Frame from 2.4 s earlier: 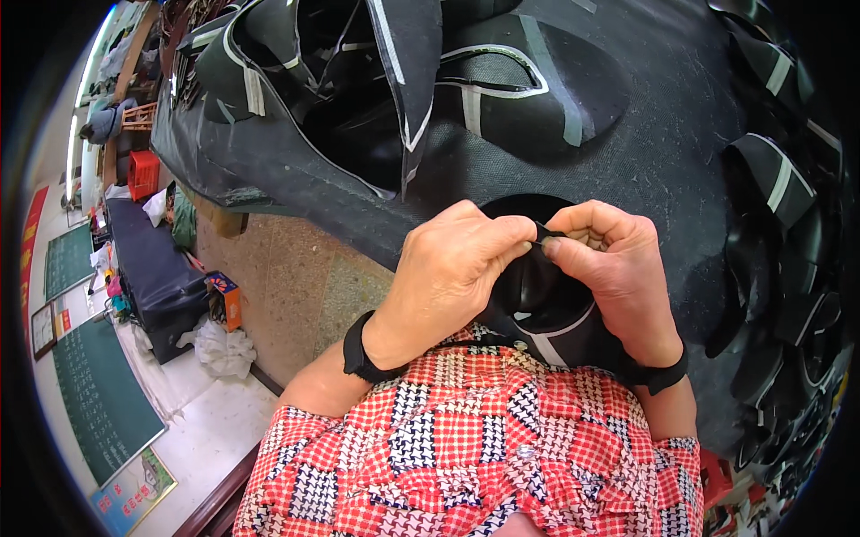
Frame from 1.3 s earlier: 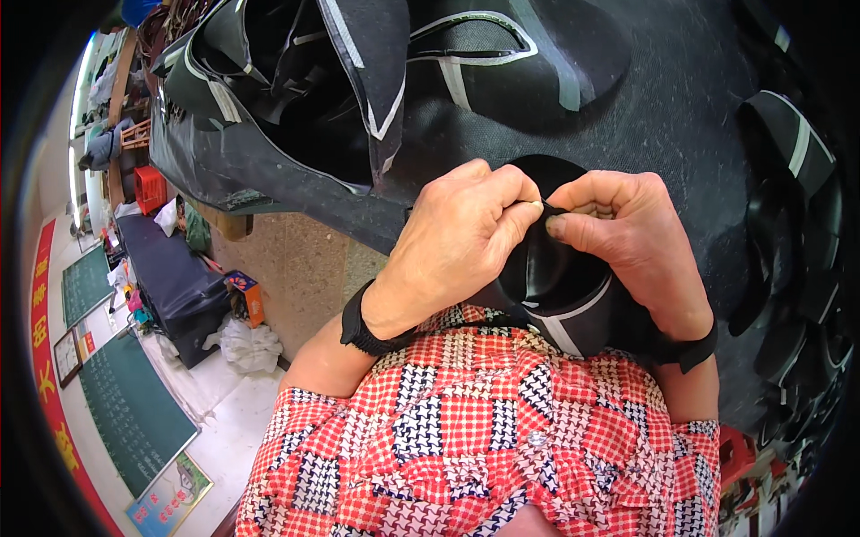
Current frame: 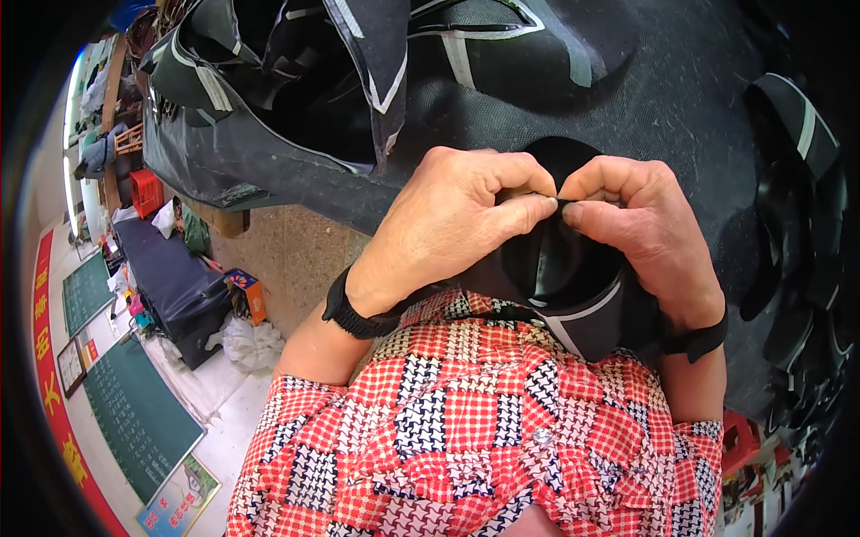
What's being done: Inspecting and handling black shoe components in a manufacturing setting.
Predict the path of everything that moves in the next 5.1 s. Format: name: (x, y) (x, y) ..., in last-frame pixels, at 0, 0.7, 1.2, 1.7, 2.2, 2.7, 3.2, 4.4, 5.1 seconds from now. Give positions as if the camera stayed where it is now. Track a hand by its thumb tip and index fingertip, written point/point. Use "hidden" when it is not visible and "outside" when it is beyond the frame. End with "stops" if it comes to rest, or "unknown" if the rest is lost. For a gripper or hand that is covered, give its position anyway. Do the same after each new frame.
black leather shoe upper: (558, 258) (545, 266) (553, 299) (557, 315) (544, 338) (537, 335) (537, 333) (545, 293) (550, 299)
left hand: (539, 207)/(541, 193) (527, 215)/(524, 223) (519, 245)/(515, 246) (519, 266)/(518, 254) (512, 283)/(516, 285) (518, 307)/(517, 294) (529, 304)/(530, 285) (498, 246)/(520, 239) (491, 290)/(503, 236)
right hand: (574, 214)/(563, 209) (568, 224)/(565, 191) (565, 235)/(565, 211) (551, 269)/(548, 243) (532, 302)/(526, 264) (533, 296)/(524, 258) (551, 294)/(559, 267) (631, 327)/(627, 182) (656, 291)/(661, 263)

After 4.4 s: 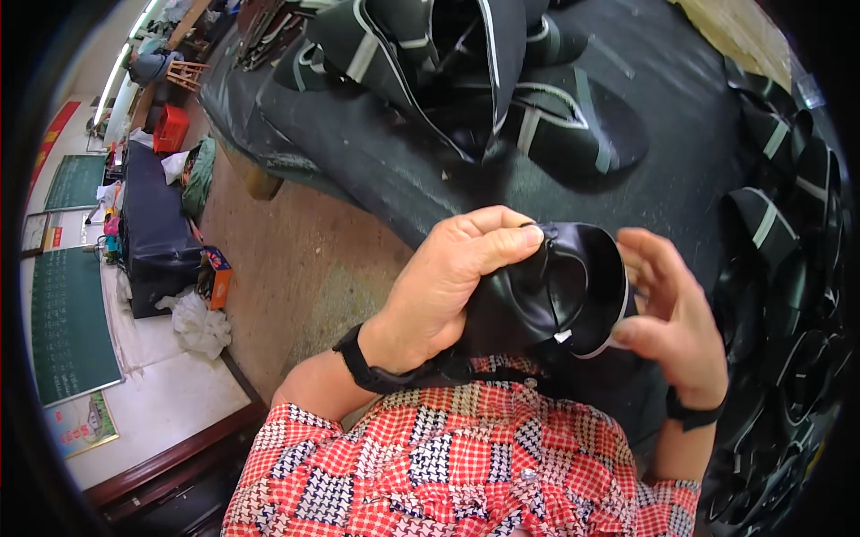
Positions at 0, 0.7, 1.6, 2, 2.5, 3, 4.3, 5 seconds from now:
black leather shoe upper: (551, 289) (567, 267) (577, 257) (568, 249) (575, 258) (568, 256) (554, 276) (565, 254)
left hand: (536, 233)/(548, 237) (531, 250)/(546, 221) (561, 231)/(567, 237) (552, 213)/(556, 222) (562, 217)/(564, 229) (561, 211)/(566, 219) (545, 261)/(553, 247) (560, 231)/(581, 219)
right hand: (610, 327)/(618, 236) (629, 309)/(634, 294) (583, 262)/(573, 232) (587, 244)/(569, 223) (597, 243)/(577, 227) (603, 234)/(577, 220) (580, 262)/(581, 217) (596, 235)/(594, 221)

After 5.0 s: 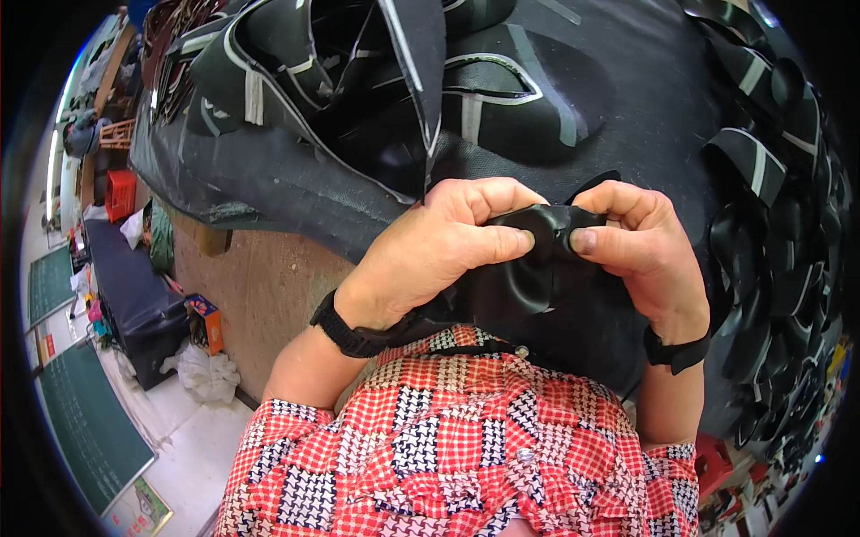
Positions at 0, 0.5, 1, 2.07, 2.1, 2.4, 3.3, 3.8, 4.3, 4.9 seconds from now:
black leather shoe upper: (544, 268) (557, 279) (532, 263) (548, 216) (547, 218) (548, 214) (546, 215) (550, 217) (564, 209) (578, 194)
left hand: (534, 248)/(555, 222) (529, 242)/(540, 215) (520, 226)/(524, 208) (534, 184)/(545, 171) (534, 185)/(545, 172) (548, 184)/(552, 171) (536, 187)/(535, 175) (545, 191)/(543, 180) (554, 177)/(558, 156) (567, 161)/(568, 148)
right hand: (575, 239)/(570, 220) (569, 255)/(575, 232) (538, 250)/(546, 224) (572, 194)/(568, 185) (571, 197)/(567, 187) (570, 201)/(563, 188) (570, 204)/(560, 190) (576, 206)/(566, 193) (588, 197)/(588, 181) (595, 175)/(598, 162)

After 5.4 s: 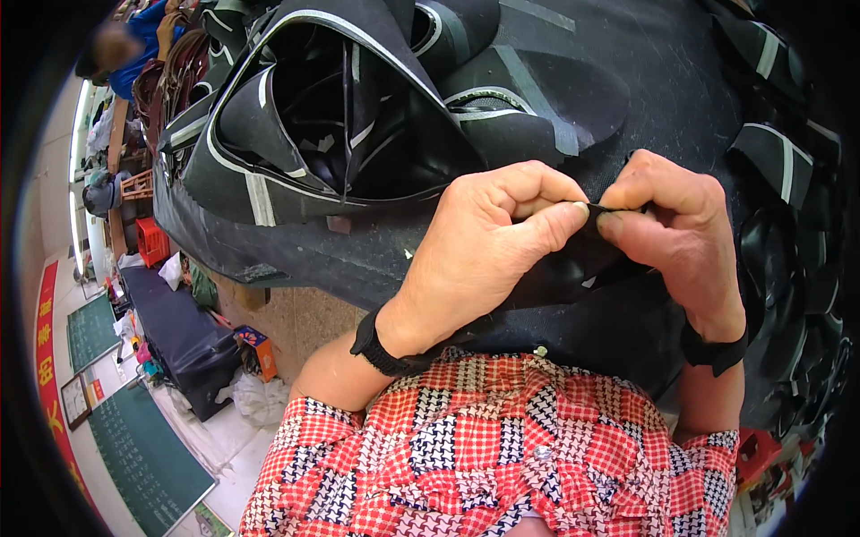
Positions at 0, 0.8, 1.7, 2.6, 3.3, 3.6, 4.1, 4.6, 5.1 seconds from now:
black leather shoe upper: (585, 255) (583, 262) (586, 282) (626, 363) (633, 360) (626, 348) (611, 357) (617, 353) (604, 368)
left hand: (575, 214)/(581, 202) (574, 199)/(583, 195) (542, 223)/(558, 215) (606, 346)/(615, 345) (617, 370)/(621, 371) (601, 349)/(595, 361) (553, 369)/(587, 376) (583, 360)/(570, 360) (574, 379)/(594, 374)
right hand: (605, 220)/(608, 210) (612, 209)/(600, 202) (696, 223)/(683, 223) (658, 364)/(639, 318) (659, 336)/(633, 319) (646, 342)/(634, 312) (644, 348)/(617, 308) (633, 372)/(625, 326) (640, 360)/(630, 316)

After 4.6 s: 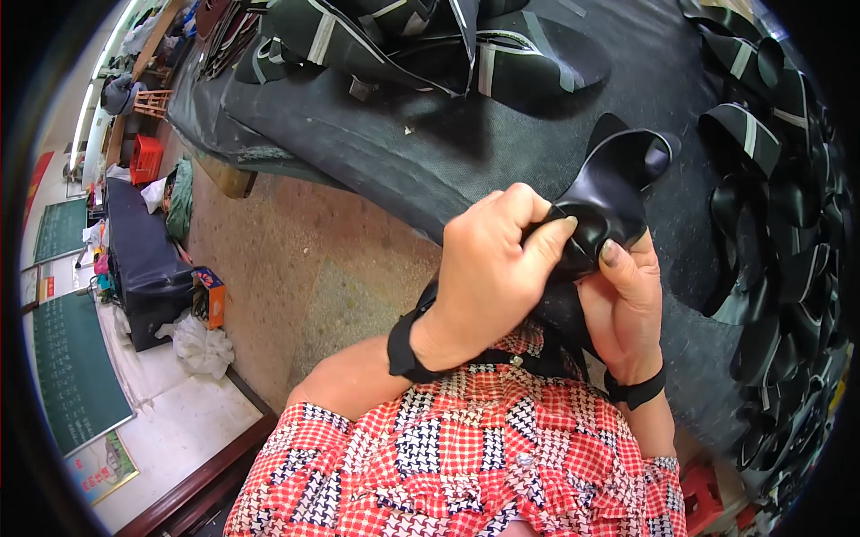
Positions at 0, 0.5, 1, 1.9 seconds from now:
black leather shoe upper: (591, 226) (580, 218) (661, 247) (678, 246)
left hand: (556, 229)/(543, 232) (552, 188)/(571, 209) (661, 208)/(662, 233) (719, 227)/(716, 238)
right hand: (608, 244)/(598, 202) (615, 228)/(603, 191) (683, 284)/(661, 225) (682, 280)/(678, 256)

